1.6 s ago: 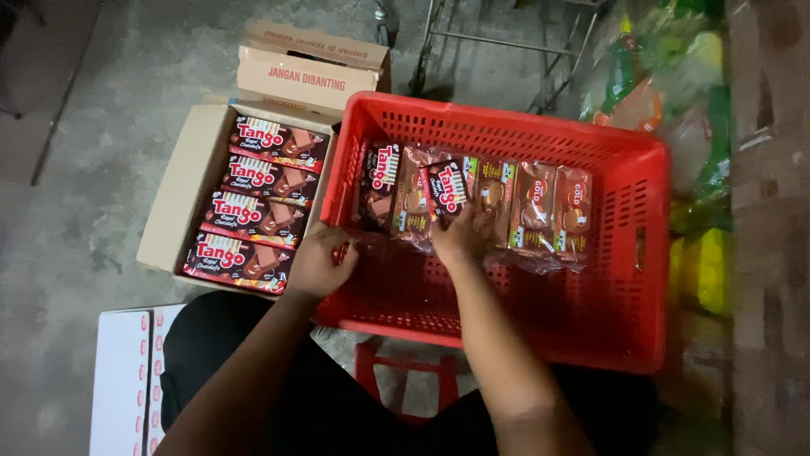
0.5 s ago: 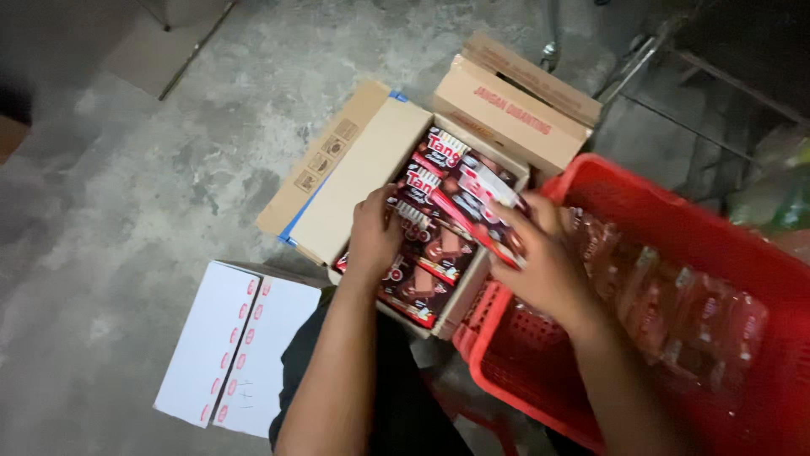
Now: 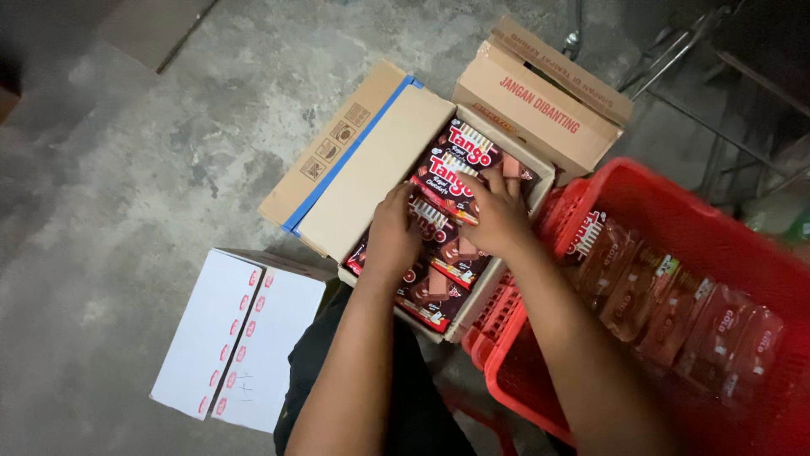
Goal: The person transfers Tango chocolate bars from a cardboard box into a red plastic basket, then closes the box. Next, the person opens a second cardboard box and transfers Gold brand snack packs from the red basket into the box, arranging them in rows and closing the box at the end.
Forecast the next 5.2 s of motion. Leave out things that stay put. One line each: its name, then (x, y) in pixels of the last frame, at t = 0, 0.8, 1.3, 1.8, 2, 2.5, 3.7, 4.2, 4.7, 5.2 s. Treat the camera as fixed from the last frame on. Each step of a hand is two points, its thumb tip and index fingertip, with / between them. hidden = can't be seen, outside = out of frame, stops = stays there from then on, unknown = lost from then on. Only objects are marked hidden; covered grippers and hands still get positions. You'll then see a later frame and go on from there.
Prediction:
Tango chocolate wafer pack: (578, 244) (578, 244) (578, 244) (578, 244) (578, 244) (578, 244) (593, 275) (644, 356) (520, 142) (495, 147)
left hand: (410, 228)/(417, 191) (436, 238)/(425, 202) (448, 226)/(435, 188) (438, 235)/(436, 191) (438, 226)/(438, 193) (543, 287)/(549, 269) (548, 291)/(555, 271) (459, 226)/(443, 191) (454, 239)/(437, 196) (456, 238)/(437, 194)
right hand: (467, 235)/(459, 182) (448, 233)/(472, 193) (452, 242)/(469, 197) (449, 251)/(468, 212) (454, 260)/(469, 217) (594, 318)/(587, 304) (548, 316)/(588, 296) (646, 406)/(622, 352) (515, 202)/(521, 139) (493, 186)/(488, 143)

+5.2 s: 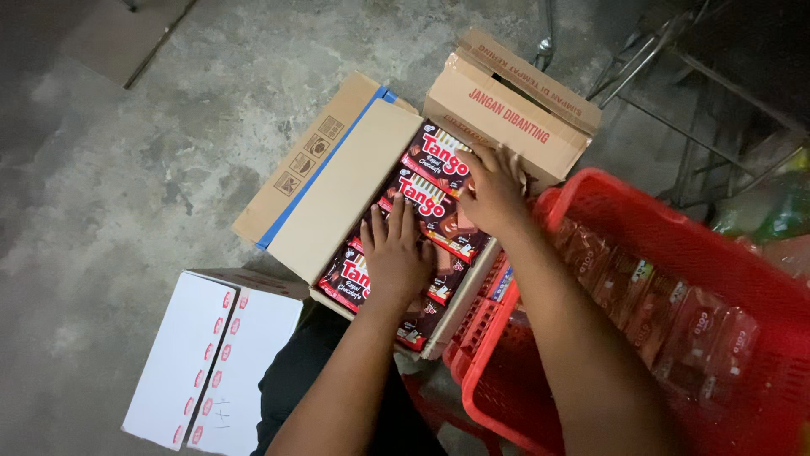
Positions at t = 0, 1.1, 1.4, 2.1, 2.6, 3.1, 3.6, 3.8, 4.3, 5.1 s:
Tango chocolate wafer pack: (457, 165) (451, 156) (460, 160) (436, 183) (436, 183) (436, 183) hidden hidden hidden hidden
Tango cardboard box: (415, 234) (415, 234) (415, 234) (414, 240) (382, 232) (377, 230) (374, 238) stops
left hand: (429, 252)/(409, 208) (428, 252)/(407, 210) (427, 253)/(408, 211) (325, 264)/(270, 256) (284, 263)/(243, 251) (280, 262)/(237, 251) (281, 259)/(232, 248) (285, 260)/(254, 273) (264, 277)/(256, 271) (346, 311)/(337, 267)
right hand: (464, 198)/(456, 156) (430, 184)/(461, 151) (434, 188)/(464, 155) (493, 177)/(514, 181) (474, 186)/(482, 180) (482, 179)/(495, 181) (453, 232)/(471, 189) (428, 291)/(443, 236) (412, 301)/(432, 255) (434, 276)/(458, 276)

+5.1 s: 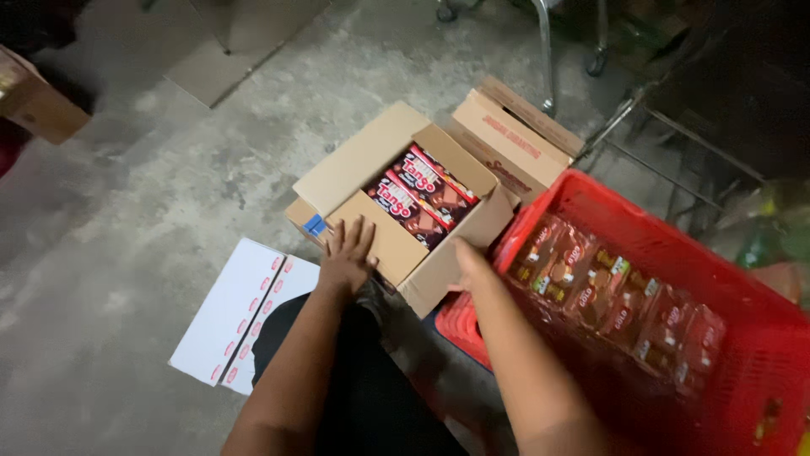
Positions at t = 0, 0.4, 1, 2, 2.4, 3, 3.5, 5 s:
Tango cardboard box: (405, 212) (412, 209) (413, 206) (406, 205) (410, 207) (409, 204) (408, 208) (378, 166)
left hand: (377, 266)/(373, 232) (376, 259)/(373, 228) (377, 262)/(373, 228) (386, 254)/(377, 222) (345, 222)/(339, 209) (407, 266)/(387, 228) (398, 257)/(386, 231) (317, 181)/(269, 178)
right hand: (449, 243)/(467, 256) (434, 264)/(459, 250) (408, 262)/(428, 223) (420, 205)/(438, 173) (415, 243)/(438, 203) (416, 247)/(438, 204) (419, 238)/(415, 205) (450, 141)/(458, 137)

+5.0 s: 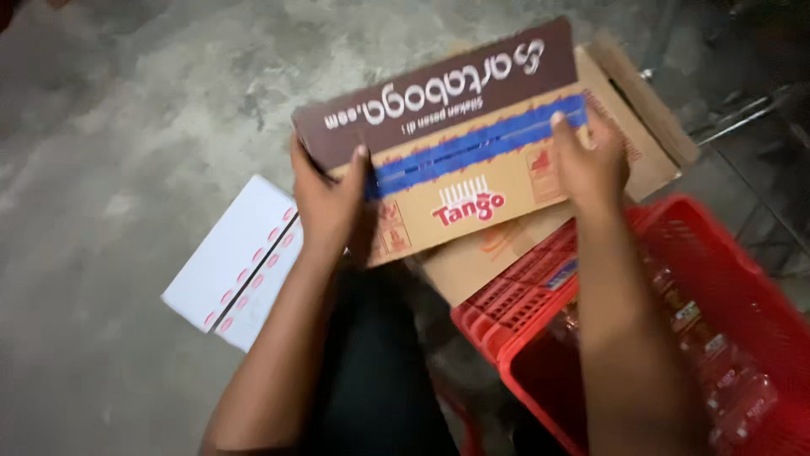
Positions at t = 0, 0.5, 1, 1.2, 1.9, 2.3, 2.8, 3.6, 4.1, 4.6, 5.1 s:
Tango cardboard box: (449, 146) (221, 223) (245, 290) (249, 287) (245, 277) (246, 278) (241, 276) (234, 283) stops
left hand: (364, 151)/(300, 131) (76, 273)/outside (184, 335)/(135, 350) (186, 335)/(133, 350) (182, 328)/(126, 346) (183, 327)/(129, 346) (181, 326)/(126, 343) (245, 327)/(235, 309) (354, 313)/(363, 290) (381, 206)/(385, 199) (379, 185)/(368, 179)
right hand: (554, 126)/(563, 121) (321, 183)/(331, 150) (301, 256)/(292, 212) (307, 251)/(331, 229) (319, 254)/(313, 219) (293, 288)/(269, 259) (293, 281)/(272, 244) (387, 329)/(359, 326) (513, 392)/(494, 387) (469, 247)/(455, 244) (434, 216)/(422, 200)

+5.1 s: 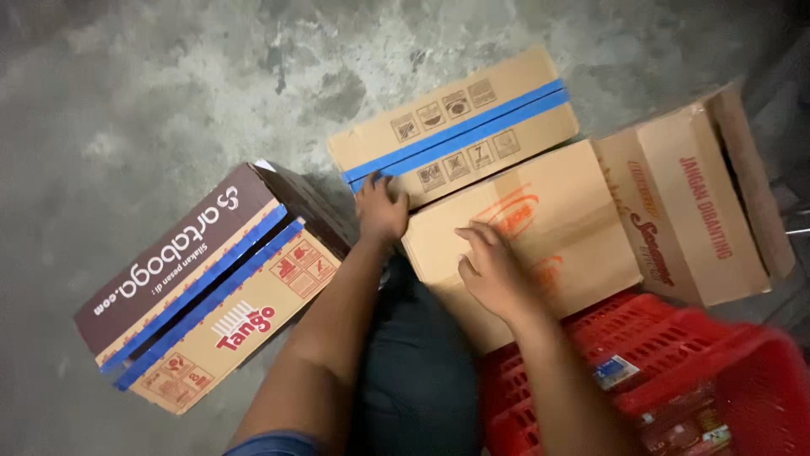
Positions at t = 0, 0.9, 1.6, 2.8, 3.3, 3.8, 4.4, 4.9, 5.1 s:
brown cardboard box with blue tape: (453, 130) (456, 124) (540, 76) (564, 311) (551, 306) (570, 335) (587, 352) (576, 343) (553, 344)
left hand: (400, 198)/(389, 186) (382, 194)/(370, 193) (394, 248)/(404, 273) outside outside outside outside outside/(477, 421) (484, 443)/(447, 422)
right hand: (460, 264)/(450, 240) (454, 266)/(443, 246) (525, 258)/(536, 233) (457, 366)/(462, 366) (539, 367)/(504, 343) outside/(657, 446) outside outside outside

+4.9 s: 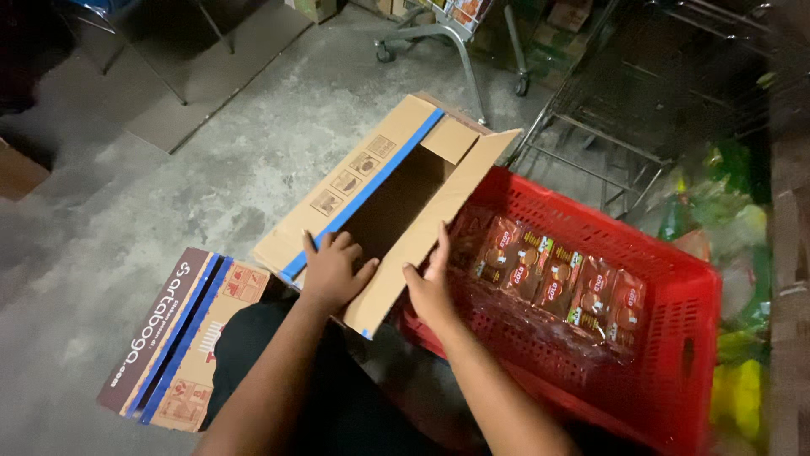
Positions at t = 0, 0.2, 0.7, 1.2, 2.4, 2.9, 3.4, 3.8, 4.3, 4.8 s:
brown cardboard box with blue tape: (382, 209) (370, 213) (343, 190) (359, 186) (336, 183) (349, 199) (330, 203) (336, 201) (344, 203) (346, 207)
left hand: (376, 269)/(359, 270) (360, 269)/(341, 276) (358, 253)/(340, 264) (390, 246)/(369, 253) (368, 259)/(354, 267) (349, 290)/(324, 275) (300, 274)/(263, 245) (306, 259)/(260, 245) (285, 273)/(281, 273) (284, 268)/(278, 257)
right hand: (406, 267)/(444, 223) (396, 274)/(430, 227) (401, 242)/(416, 194) (421, 224)/(435, 188) (376, 224)/(401, 210) (386, 233)/(400, 215) (387, 233)/(401, 214) (386, 234)/(401, 214) (369, 253)/(380, 215) (358, 329)/(353, 298)

